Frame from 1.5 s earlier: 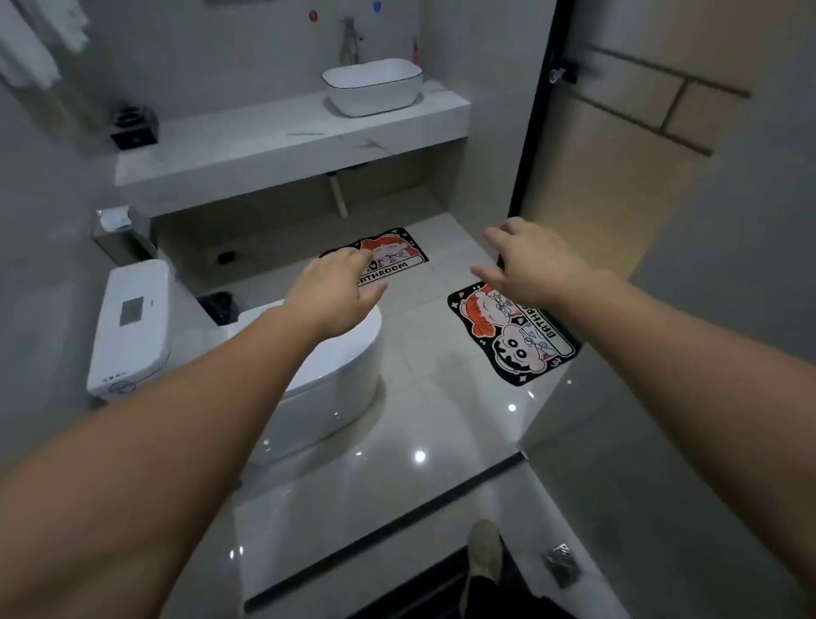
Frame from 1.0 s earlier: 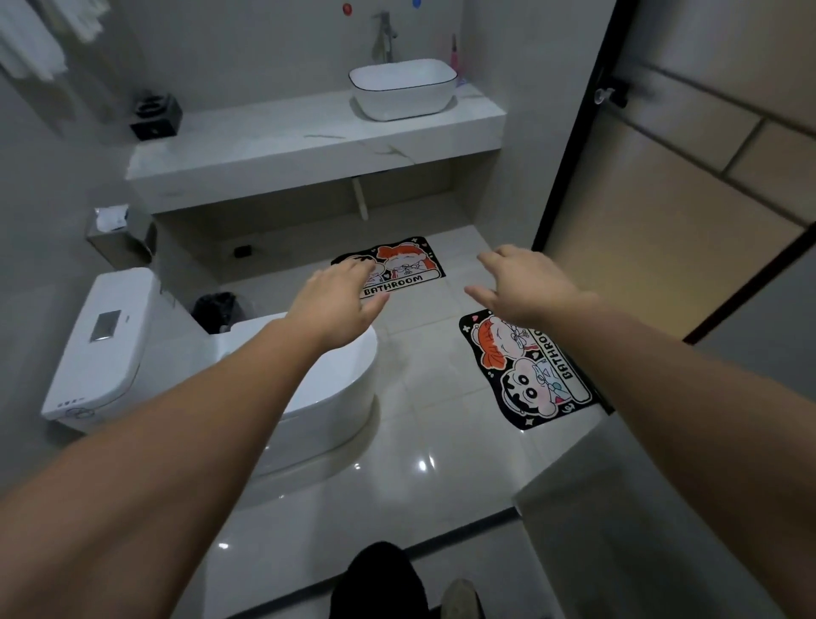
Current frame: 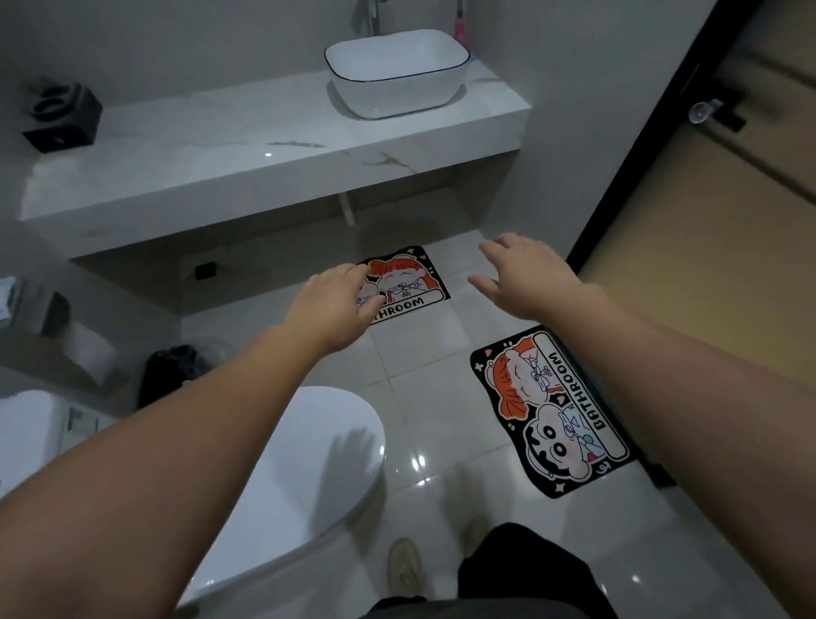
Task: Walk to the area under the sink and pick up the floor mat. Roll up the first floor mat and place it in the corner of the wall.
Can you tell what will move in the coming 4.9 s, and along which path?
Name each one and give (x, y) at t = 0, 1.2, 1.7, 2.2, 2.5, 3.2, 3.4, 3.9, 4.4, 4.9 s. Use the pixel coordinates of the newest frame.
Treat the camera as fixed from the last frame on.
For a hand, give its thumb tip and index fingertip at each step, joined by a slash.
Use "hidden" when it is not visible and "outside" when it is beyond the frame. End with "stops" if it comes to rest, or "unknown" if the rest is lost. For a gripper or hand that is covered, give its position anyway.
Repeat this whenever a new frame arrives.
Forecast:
cartoon bathroom floor mat: (394, 287) (394, 287) (394, 287) (394, 287) (394, 287) (394, 287) (394, 287) (380, 294) (383, 285) (392, 265)
left hand: (383, 292)/(367, 259) (348, 165)/(337, 159) (343, 164)/(339, 161) (376, 179)/(374, 178) (381, 208)/(377, 209) (386, 260)/(383, 261) (390, 266)/(388, 265) (385, 274)/(386, 267) (386, 263)/(389, 256) (392, 249)/(388, 231)
right hand: (467, 274)/(482, 241) (423, 138)/(426, 127) (413, 145)/(421, 146) (430, 163)/(437, 166) (426, 197)/(431, 197) (418, 264)/(420, 264) (425, 278)/(427, 278) (433, 280)/(437, 279) (418, 263)/(420, 258) (399, 237)/(385, 228)

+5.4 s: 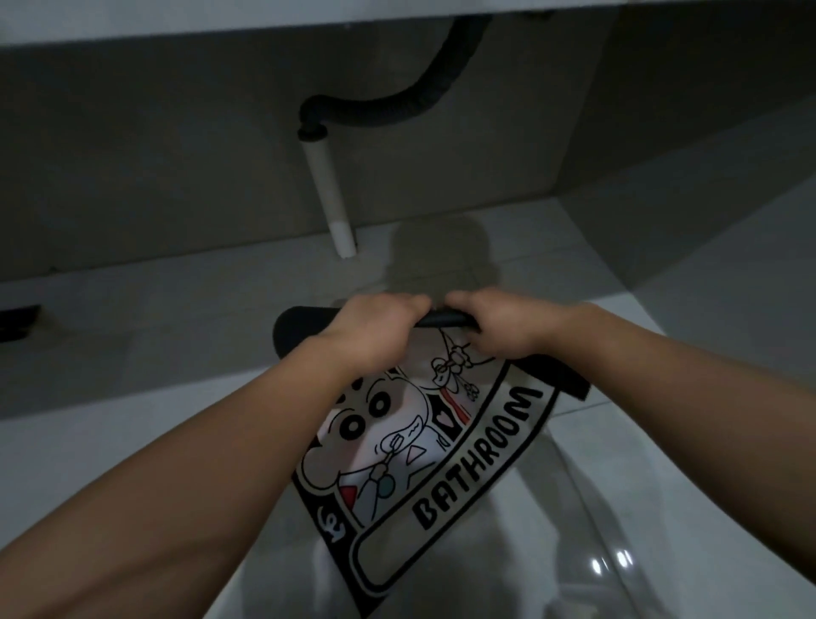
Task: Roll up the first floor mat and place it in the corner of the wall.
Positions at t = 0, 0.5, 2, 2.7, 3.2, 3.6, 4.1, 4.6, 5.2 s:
cartoon bathroom floor mat: (425, 408) (414, 385) (415, 388) (415, 361) (430, 353) (418, 339) (426, 320) stops
left hand: (405, 328)/(421, 317) (410, 321)/(399, 302) (399, 325)/(406, 298) (407, 300)/(416, 287) (402, 327)/(416, 298) (388, 309)/(403, 283) (404, 324)/(415, 281) (406, 315)/(420, 274) (398, 307)/(406, 289)
right hand: (460, 333)/(445, 322) (437, 327)/(420, 268) (457, 322)/(441, 309) (451, 344)/(439, 310) (465, 305)/(455, 284) (455, 347)/(440, 305) (464, 295)/(450, 269) (466, 319)/(453, 299) (451, 339)/(437, 280)

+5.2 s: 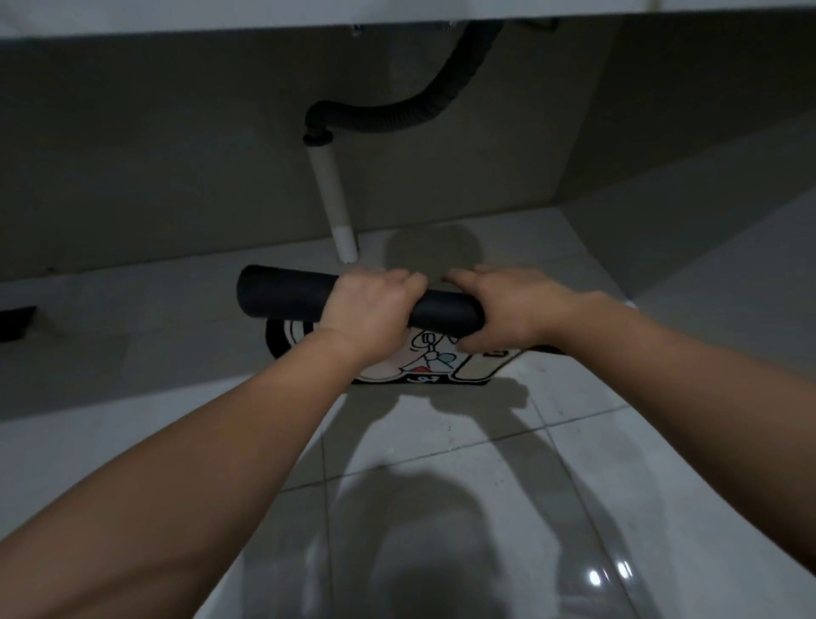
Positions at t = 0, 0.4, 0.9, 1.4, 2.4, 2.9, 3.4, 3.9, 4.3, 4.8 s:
cartoon bathroom floor mat: (433, 322) (441, 328) (436, 317) (437, 326) (441, 324) (438, 327) (439, 320) (440, 326) (452, 329) (570, 342)
left hand: (404, 312)/(412, 294) (424, 344)/(429, 267) (400, 328)/(410, 293) (418, 364)/(423, 311) (423, 361)/(421, 323) (408, 339)/(422, 298) (413, 334)/(414, 308) (421, 341)/(434, 297) (420, 338)/(427, 313) (545, 342)/(551, 315)
right hand: (458, 345)/(443, 285) (474, 308)/(459, 287) (471, 351)/(450, 289) (481, 316)/(464, 291) (482, 326)/(472, 302) (479, 365)/(464, 329) (480, 331)/(460, 289) (483, 351)/(471, 320) (495, 354)/(473, 301) (627, 386)/(610, 355)

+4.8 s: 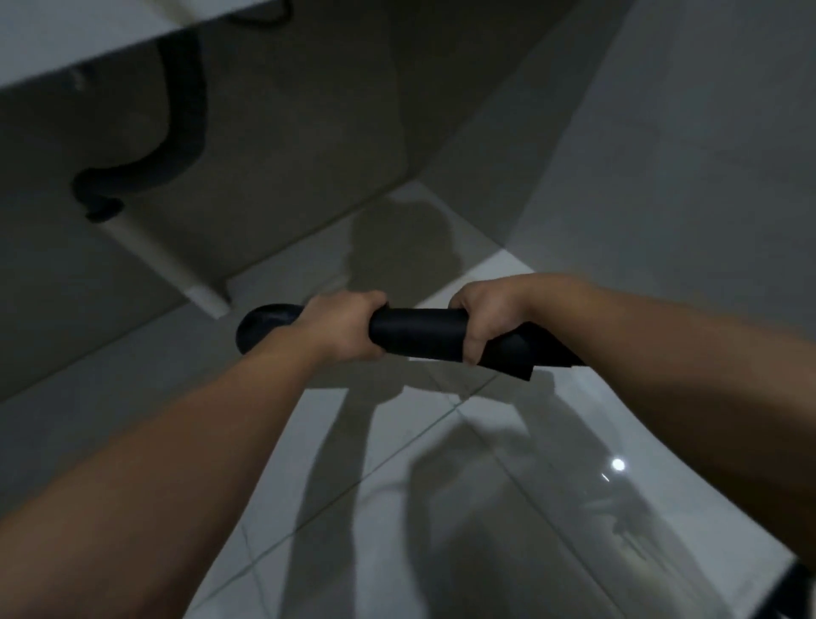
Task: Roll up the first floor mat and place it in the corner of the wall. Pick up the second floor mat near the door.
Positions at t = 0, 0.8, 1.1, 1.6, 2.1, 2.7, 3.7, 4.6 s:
cartoon bathroom floor mat: (421, 333) (499, 313) (502, 301) (510, 269) (514, 260) (508, 253) (508, 253) hidden
left hand: (384, 350)/(383, 320) (470, 292)/(492, 266) (486, 285)/(498, 278) (492, 259)/(498, 246) (495, 274)/(508, 251) (573, 322)/(598, 311) outside outside
right hand: (465, 367)/(451, 336) (512, 332)/(515, 323) (507, 313)/(517, 302) (536, 303)/(541, 273) (545, 305)/(542, 289) (684, 368)/(677, 360) outside outside

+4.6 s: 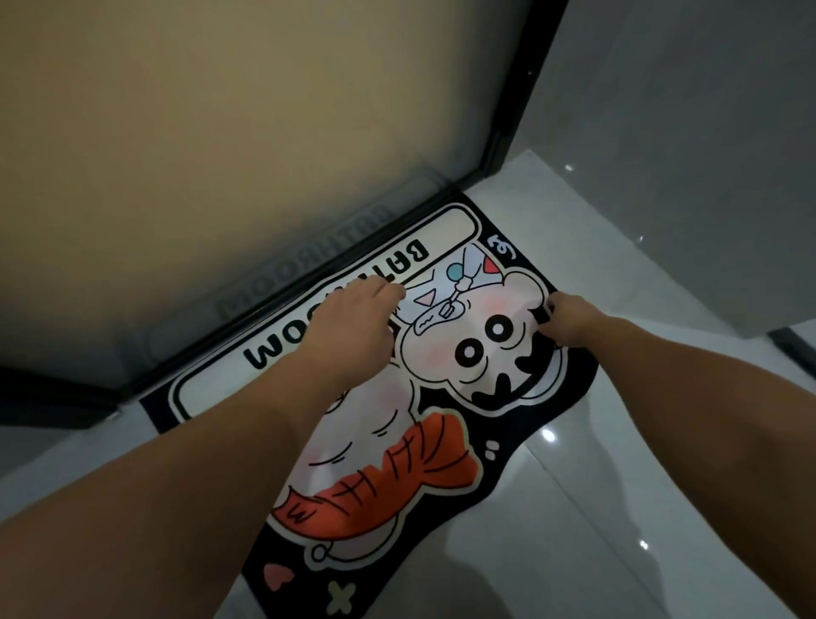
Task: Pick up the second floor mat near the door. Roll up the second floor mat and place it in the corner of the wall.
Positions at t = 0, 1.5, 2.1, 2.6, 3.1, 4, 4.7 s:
cartoon bathroom floor mat: (389, 389) (417, 364) (412, 354) (365, 310) (397, 318) (385, 319) (388, 320)
left hand: (380, 318)/(399, 283) (368, 258)/(381, 248) (380, 273)/(406, 260) (316, 75)/outside (304, 232)/(324, 184) (296, 246)/(333, 200) (287, 274)/(314, 239)
right hand: (537, 326)/(551, 312) (482, 311)/(429, 232) (471, 295)/(430, 195) (427, 50)/(364, 42) (399, 287)/(429, 242) (404, 322)/(370, 245) (381, 308)/(356, 239)

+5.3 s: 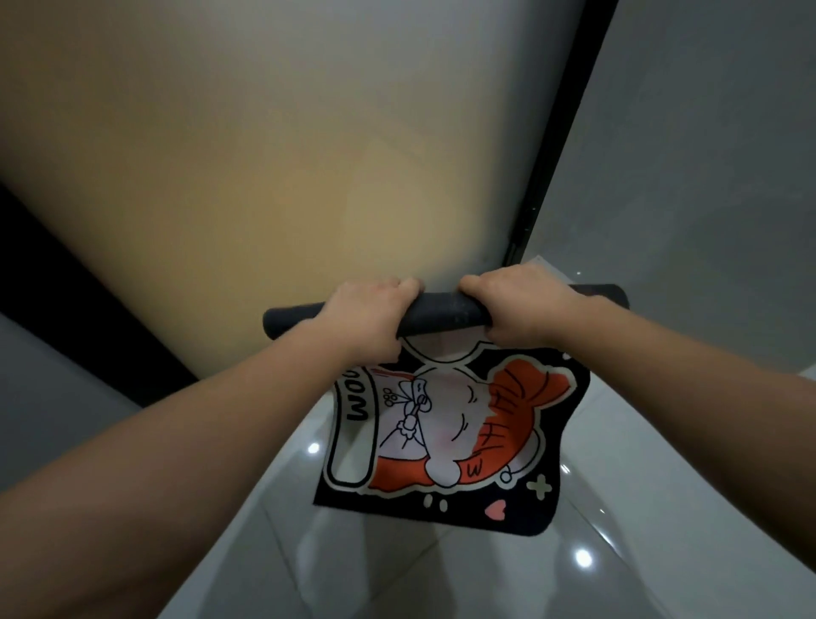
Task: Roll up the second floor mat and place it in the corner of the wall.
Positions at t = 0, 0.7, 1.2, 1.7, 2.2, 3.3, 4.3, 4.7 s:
cartoon bathroom floor mat: (444, 380) (432, 362) (442, 358) (435, 349) (436, 339) (429, 330) stops
left hand: (401, 338)/(416, 294) (414, 319)/(426, 289) (412, 342)/(419, 321) (416, 325)/(422, 295) (407, 324)/(416, 301) (408, 313)/(416, 284) (405, 330)/(417, 299) (410, 364)/(410, 329)
right hand: (484, 321)/(466, 301) (478, 345)/(461, 317) (464, 321)/(453, 301) (470, 345)/(460, 324) (463, 336)/(450, 306) (462, 349)/(450, 314) (466, 359)/(454, 327) (464, 324)/(457, 305)

